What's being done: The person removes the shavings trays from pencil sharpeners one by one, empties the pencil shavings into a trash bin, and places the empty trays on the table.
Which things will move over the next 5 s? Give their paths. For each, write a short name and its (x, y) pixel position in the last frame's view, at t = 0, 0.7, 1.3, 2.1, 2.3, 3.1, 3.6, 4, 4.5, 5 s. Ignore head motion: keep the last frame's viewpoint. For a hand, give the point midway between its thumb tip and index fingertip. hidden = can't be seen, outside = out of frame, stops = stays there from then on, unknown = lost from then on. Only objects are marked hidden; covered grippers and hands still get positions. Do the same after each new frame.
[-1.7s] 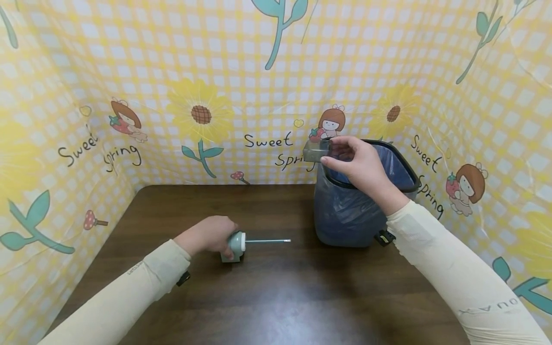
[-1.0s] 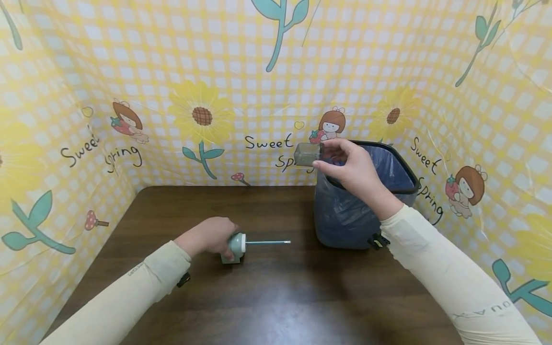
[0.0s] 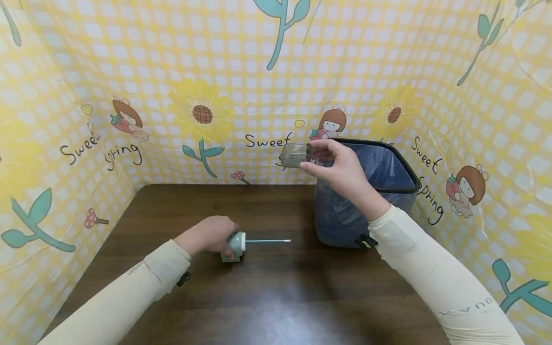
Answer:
translucent gray shavings tray: (296, 155) (290, 162) (283, 171) (280, 178) (279, 180) (280, 188) (280, 192) (279, 196) (277, 205) (274, 212)
right hand: (295, 155) (289, 162) (283, 171) (279, 178) (278, 180) (279, 187) (278, 192) (277, 196) (276, 204) (273, 212)

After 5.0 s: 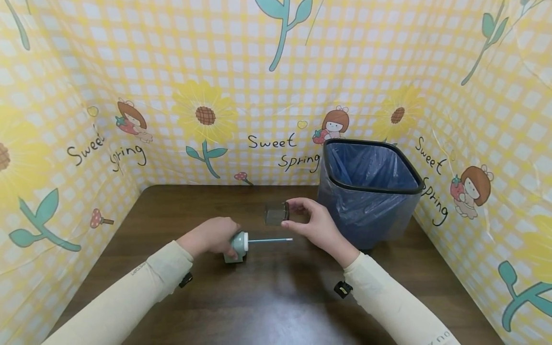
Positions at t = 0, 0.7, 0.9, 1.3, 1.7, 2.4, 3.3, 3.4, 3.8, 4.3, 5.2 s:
translucent gray shavings tray: (276, 213) (273, 223) (271, 226) (270, 229) (269, 235) (267, 241) (267, 249) (267, 250) (266, 253) (266, 254) (268, 258)
right hand: (275, 213) (272, 222) (270, 225) (269, 229) (267, 234) (265, 240) (265, 246) (265, 247) (265, 251) (264, 253) (264, 256)

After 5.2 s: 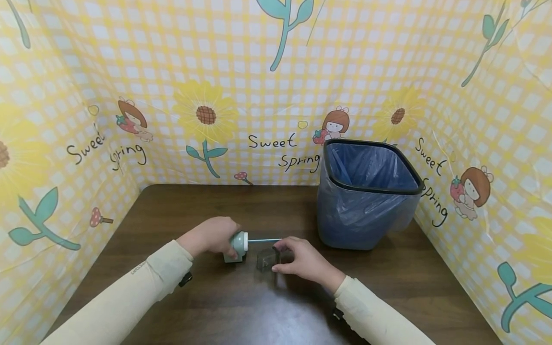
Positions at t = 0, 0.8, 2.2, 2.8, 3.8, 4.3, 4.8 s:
right hand: (264, 256) (263, 260) (264, 262) (267, 264) stops

